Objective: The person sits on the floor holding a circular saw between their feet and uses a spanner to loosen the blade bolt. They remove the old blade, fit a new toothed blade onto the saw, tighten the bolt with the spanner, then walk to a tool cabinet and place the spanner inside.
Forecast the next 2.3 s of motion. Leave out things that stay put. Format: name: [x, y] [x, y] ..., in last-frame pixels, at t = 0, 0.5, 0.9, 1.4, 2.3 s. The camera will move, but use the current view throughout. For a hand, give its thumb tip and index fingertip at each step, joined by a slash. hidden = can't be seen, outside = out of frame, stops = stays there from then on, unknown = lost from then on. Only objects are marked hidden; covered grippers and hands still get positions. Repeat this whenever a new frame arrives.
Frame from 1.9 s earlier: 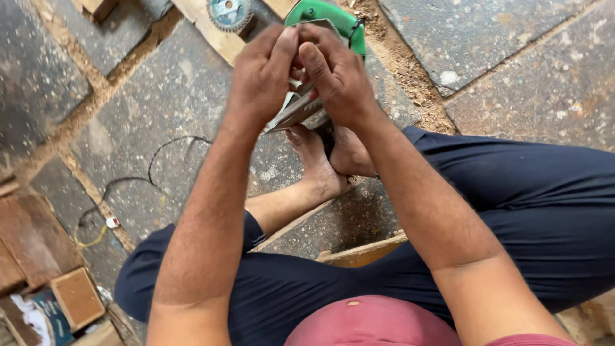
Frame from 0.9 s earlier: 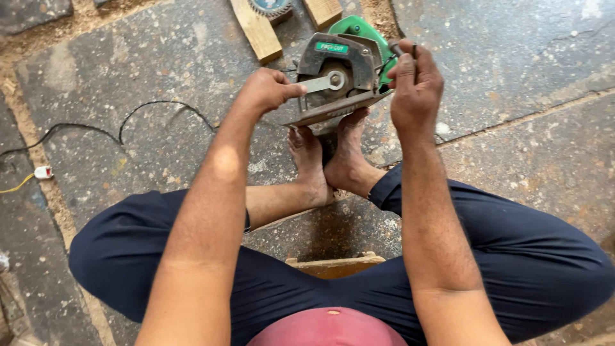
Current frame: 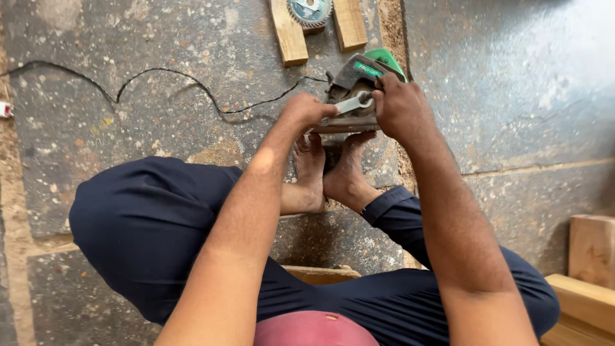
green and grey circular saw: [363, 93] [382, 88] [384, 86] [375, 93] [358, 105]
flat silver spanner: [348, 104] [373, 101] [374, 103] [360, 112] [348, 126]
left hand: [337, 113]/[322, 116] [361, 110]/[342, 109] [365, 111]/[345, 111] [352, 120]/[336, 127] [342, 153]/[325, 136]
right hand: [376, 94]/[382, 86] [401, 89]/[413, 70] [390, 84]/[399, 89] [367, 93]/[388, 101] [353, 112]/[378, 111]

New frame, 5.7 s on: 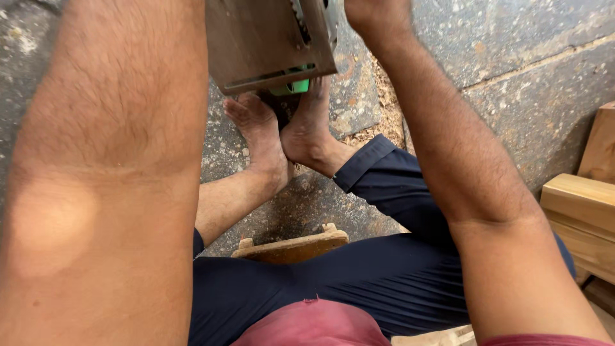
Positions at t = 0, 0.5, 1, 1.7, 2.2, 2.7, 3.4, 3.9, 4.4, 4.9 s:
green and grey circular saw: hidden [257, 47] [213, 20] [264, 7] [256, 5] [268, 7] [271, 7] [271, 6] [265, 6] [274, 3]
flat silver spanner: hidden hidden outside [230, 36] [231, 33] [237, 31] [245, 7] [248, 10] [246, 12] outside
dark T-handle socket wrench: hidden [326, 9] hidden hidden outside outside outside outside outside outside

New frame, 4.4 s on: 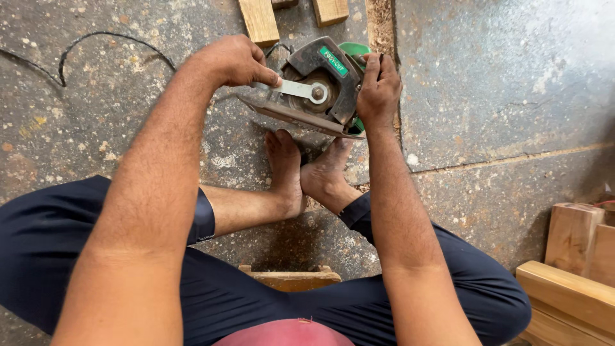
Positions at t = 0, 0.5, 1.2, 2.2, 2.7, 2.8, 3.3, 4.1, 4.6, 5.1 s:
green and grey circular saw: [315, 88] [326, 87] [326, 87] [326, 87] [326, 87] [326, 87] [326, 87] [334, 84] [338, 93] [333, 90]
flat silver spanner: [297, 89] [311, 85] [296, 84] [309, 88] [315, 88] [315, 89] [309, 86] hidden hidden hidden
dark T-handle socket wrench: [381, 60] [335, 88] hidden [338, 85] hidden hidden hidden [339, 55] [337, 98] hidden
left hand: [278, 89]/[260, 76] [292, 82]/[266, 76] [286, 84]/[265, 82] [294, 90]/[273, 84] [299, 92]/[277, 90] [301, 92]/[276, 93] [294, 90]/[274, 81] [328, 96]/[336, 49] [331, 97]/[342, 75] [326, 102]/[309, 89]
right hand: [375, 53]/[365, 57] [348, 76]/[349, 77] [318, 92]/[338, 91] [347, 72]/[345, 81] [344, 80]/[344, 86] [338, 97]/[337, 91] [329, 90]/[338, 77] [319, 95]/[325, 72] [330, 121]/[341, 96] [363, 82]/[376, 70]

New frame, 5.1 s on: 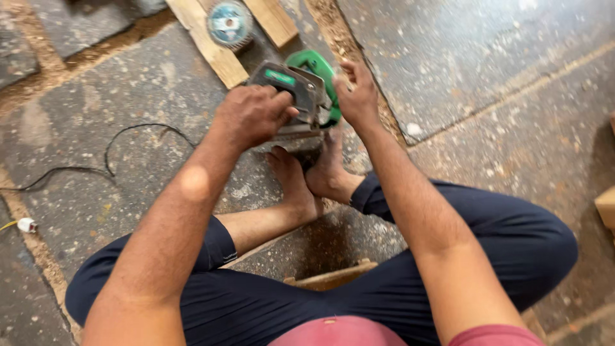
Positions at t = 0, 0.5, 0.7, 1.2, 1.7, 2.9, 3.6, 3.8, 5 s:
green and grey circular saw: [293, 98] [287, 98] [289, 96] [292, 100] [289, 93] [288, 89] [293, 85] [292, 84] [274, 87]
left hand: [297, 110]/[280, 105] [298, 114]/[284, 103] [295, 109]/[280, 106] [293, 103]/[276, 105] [295, 88]/[276, 87] [305, 88]/[278, 88] [296, 89]/[289, 74] [290, 81]/[290, 67] [223, 43]/[232, 60]
right hand: [335, 78]/[343, 63] [319, 82]/[322, 69] [317, 75]/[326, 65] [308, 80]/[348, 53] [312, 67]/[331, 54] [327, 50]/[341, 30] [259, 74]/[258, 58] [251, 73]/[252, 52] [273, 30]/[281, 32]

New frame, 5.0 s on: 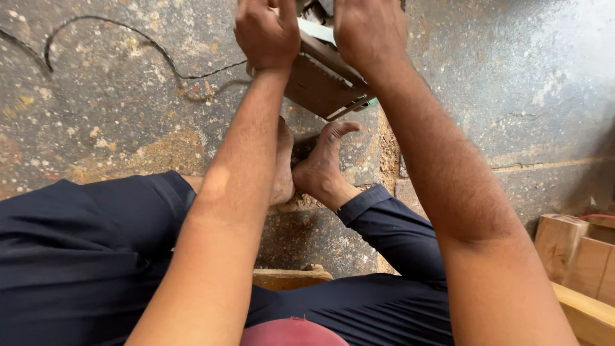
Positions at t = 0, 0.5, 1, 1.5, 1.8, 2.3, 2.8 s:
green and grey circular saw: [322, 62] [356, 64] [347, 80] [327, 87] [327, 87] [327, 86] [320, 85]
flat silver spanner: [316, 31] [331, 45] [344, 57] [354, 67] [344, 63] [344, 69] [337, 69]
dark T-handle socket wrench: hidden [423, 53] [410, 89] [357, 85] [362, 85] [359, 90] [348, 89]
right hand: outside/[347, 2] [441, 8]/[436, 29] [431, 59]/[423, 77] [392, 58]/[387, 66] [390, 53]/[375, 75] [388, 59]/[375, 77] [375, 63]/[365, 77]

